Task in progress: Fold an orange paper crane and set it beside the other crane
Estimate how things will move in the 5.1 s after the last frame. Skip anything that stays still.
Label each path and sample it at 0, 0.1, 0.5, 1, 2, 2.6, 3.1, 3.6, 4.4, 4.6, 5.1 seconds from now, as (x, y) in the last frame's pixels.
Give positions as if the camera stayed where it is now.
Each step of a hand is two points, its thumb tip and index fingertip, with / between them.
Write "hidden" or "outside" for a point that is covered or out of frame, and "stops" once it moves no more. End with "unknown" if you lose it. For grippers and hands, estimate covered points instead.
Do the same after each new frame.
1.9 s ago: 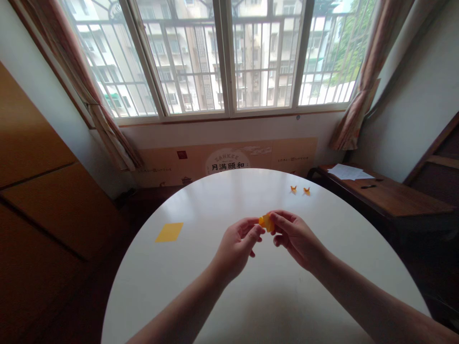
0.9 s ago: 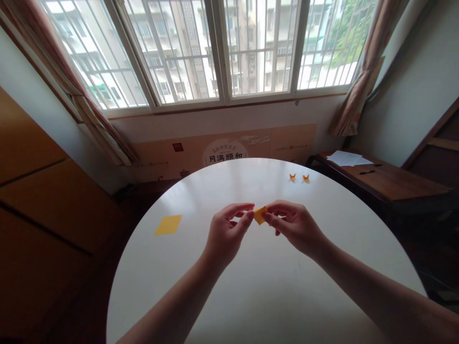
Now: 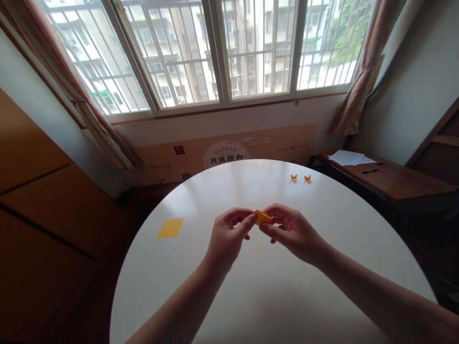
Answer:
right hand: (258, 228)/(258, 223) (258, 226)/(259, 224) (262, 224)/(260, 224) (263, 221)/(262, 225) (265, 219)/(257, 206) (264, 221)/(258, 207) (266, 218)/(261, 215) (264, 221)/(260, 216) (267, 218)/(262, 218) stops

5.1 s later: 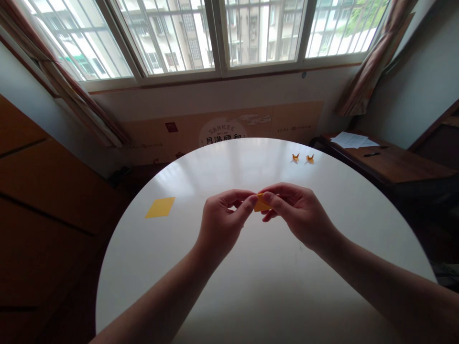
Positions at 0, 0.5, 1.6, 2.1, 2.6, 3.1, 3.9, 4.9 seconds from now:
left hand: (259, 198)/(260, 199) (258, 198)/(259, 199) (257, 196)/(261, 198) (254, 197)/(254, 190) (251, 199)/(257, 197) (255, 200)/(257, 196) (263, 206)/(266, 207) (254, 192)/(251, 200)
right hand: (264, 196)/(258, 198) (263, 200)/(258, 197) (272, 189)/(261, 194) (260, 200)/(256, 201) (265, 201)/(260, 199) (266, 205)/(262, 200) (268, 208)/(270, 209) (260, 200)/(257, 206)

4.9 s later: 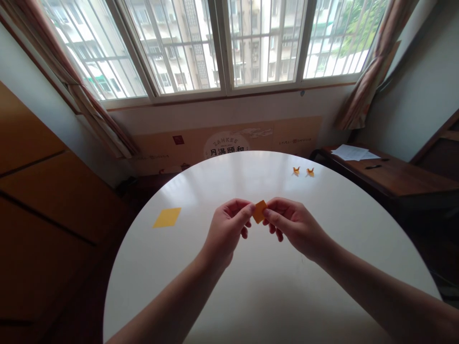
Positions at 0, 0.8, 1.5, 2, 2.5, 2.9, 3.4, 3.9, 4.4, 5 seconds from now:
partly folded orange paper: (260, 211) (259, 208) (262, 213) (265, 214) (265, 216) (264, 214) (259, 217) (268, 202) (262, 208) (268, 212)
left hand: (257, 205)/(255, 212) (256, 207)/(253, 214) (256, 207)/(257, 208) (258, 211)/(259, 211) (255, 212)/(258, 216) (254, 211)/(257, 209) (256, 207)/(254, 214) (259, 215)/(257, 203) (256, 212)/(258, 203) (261, 214)/(266, 209)
right hand: (262, 212)/(260, 218) (261, 209)/(260, 215) (264, 210)/(264, 219) (263, 209)/(265, 218) (260, 208)/(263, 217) (262, 207)/(260, 216) (260, 211)/(254, 220) (271, 197)/(264, 204) (263, 207)/(259, 213) (267, 202)/(266, 217)

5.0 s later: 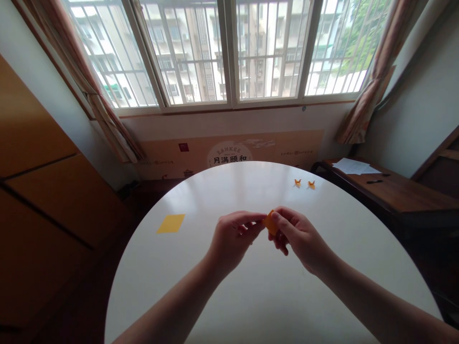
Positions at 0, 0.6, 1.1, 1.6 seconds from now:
partly folded orange paper: (271, 223) (271, 226) (267, 224) (267, 246)
left hand: (265, 224)/(270, 219) (264, 224)/(269, 224) (253, 211)/(258, 215) (256, 247)/(251, 259)
right hand: (271, 212)/(269, 227) (268, 217)/(269, 231) (265, 220)/(261, 225) (266, 246)/(261, 244)

